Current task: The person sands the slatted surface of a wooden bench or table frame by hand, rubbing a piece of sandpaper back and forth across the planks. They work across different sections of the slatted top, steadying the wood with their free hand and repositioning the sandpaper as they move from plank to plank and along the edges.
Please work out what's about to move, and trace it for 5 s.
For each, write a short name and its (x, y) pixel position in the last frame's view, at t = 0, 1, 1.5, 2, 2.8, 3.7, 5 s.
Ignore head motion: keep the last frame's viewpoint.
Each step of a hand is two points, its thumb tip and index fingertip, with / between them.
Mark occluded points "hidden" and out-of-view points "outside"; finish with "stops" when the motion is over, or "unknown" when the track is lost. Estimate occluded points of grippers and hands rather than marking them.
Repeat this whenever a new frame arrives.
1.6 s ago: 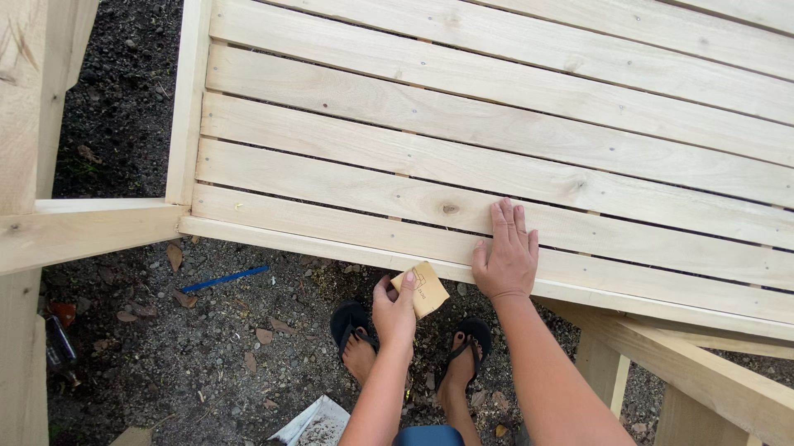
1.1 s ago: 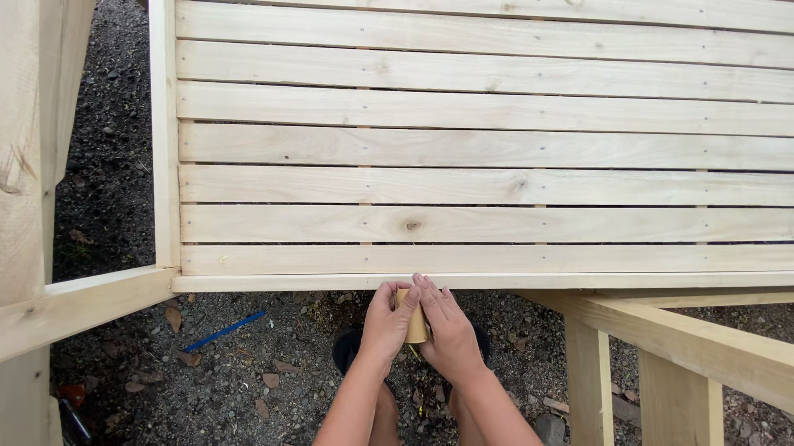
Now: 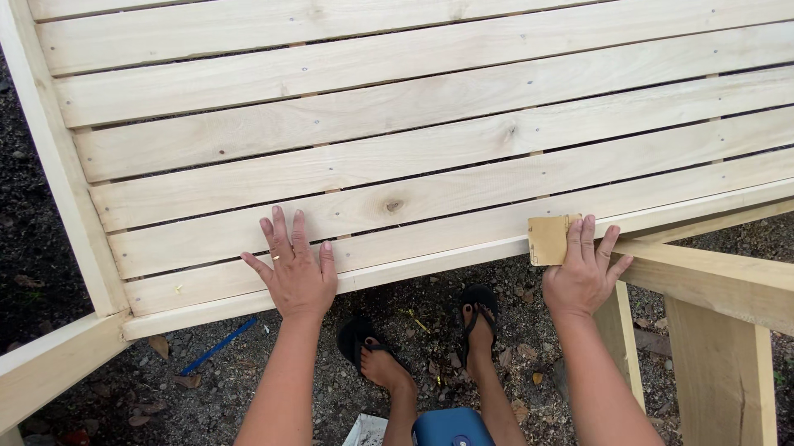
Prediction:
folded tan sandpaper: (555, 240) (543, 237) (546, 252) (477, 267) (450, 271) (507, 253) (473, 280)
left hand: (326, 246)/(296, 214) (410, 232)/(403, 199) (406, 229)/(397, 191) (402, 230)/(395, 191) (397, 230)/(392, 190) (396, 233)/(392, 194) (408, 241)/(403, 200)
right hand: (569, 256)/(578, 219) (511, 253)/(521, 226) (520, 260)/(542, 235) (475, 278)/(476, 247) (455, 292)/(444, 263) (486, 275)/(486, 245) (491, 268)/(488, 252)

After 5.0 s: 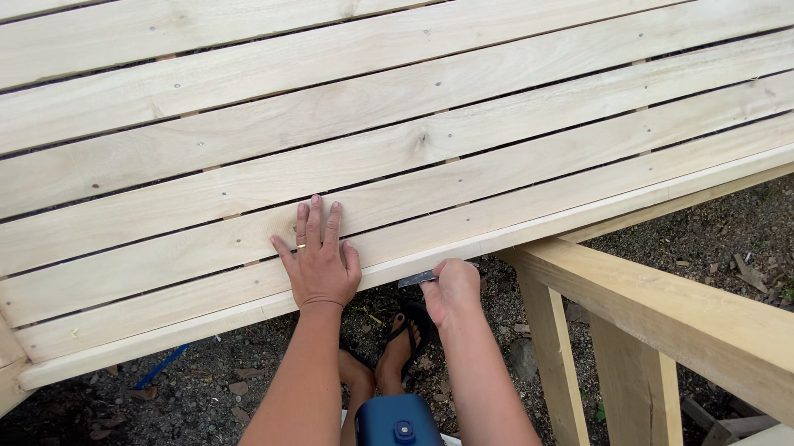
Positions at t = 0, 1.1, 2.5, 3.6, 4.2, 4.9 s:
folded tan sandpaper: (419, 278) (459, 268) (433, 252) (287, 290) (442, 256) (408, 259)
left hand: (346, 246)/(337, 204) (346, 253)/(338, 207) (334, 253)/(364, 188) (338, 236)/(364, 182) (248, 227)/(253, 184) (167, 321)/(133, 292)
right hand: (437, 265)/(435, 248) (470, 255)/(449, 258) (405, 243)/(438, 264) (401, 322)/(389, 318) (405, 264)/(431, 241) (378, 269)/(393, 240)

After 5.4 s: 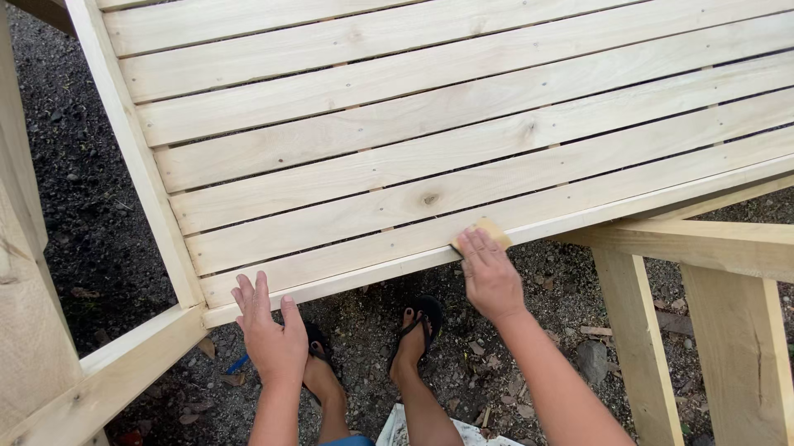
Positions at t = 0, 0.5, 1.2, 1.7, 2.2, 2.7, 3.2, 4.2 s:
folded tan sandpaper: (481, 240) (307, 288) (297, 289) (294, 278) (418, 258) (458, 253) (328, 287) (441, 264)
left hand: (288, 298)/(261, 271) (235, 320)/(225, 280) (247, 292)/(233, 262) (267, 280)/(253, 253) (308, 266)/(280, 241) (299, 277)/(270, 248) (281, 280)/(260, 249) (356, 237)/(339, 196)
right hand: (464, 257)/(462, 231) (306, 320)/(289, 288) (324, 319)/(288, 310) (311, 316)/(286, 303) (438, 274)/(400, 276) (484, 265)/(438, 269) (355, 307)/(316, 305) (445, 295)/(433, 265)

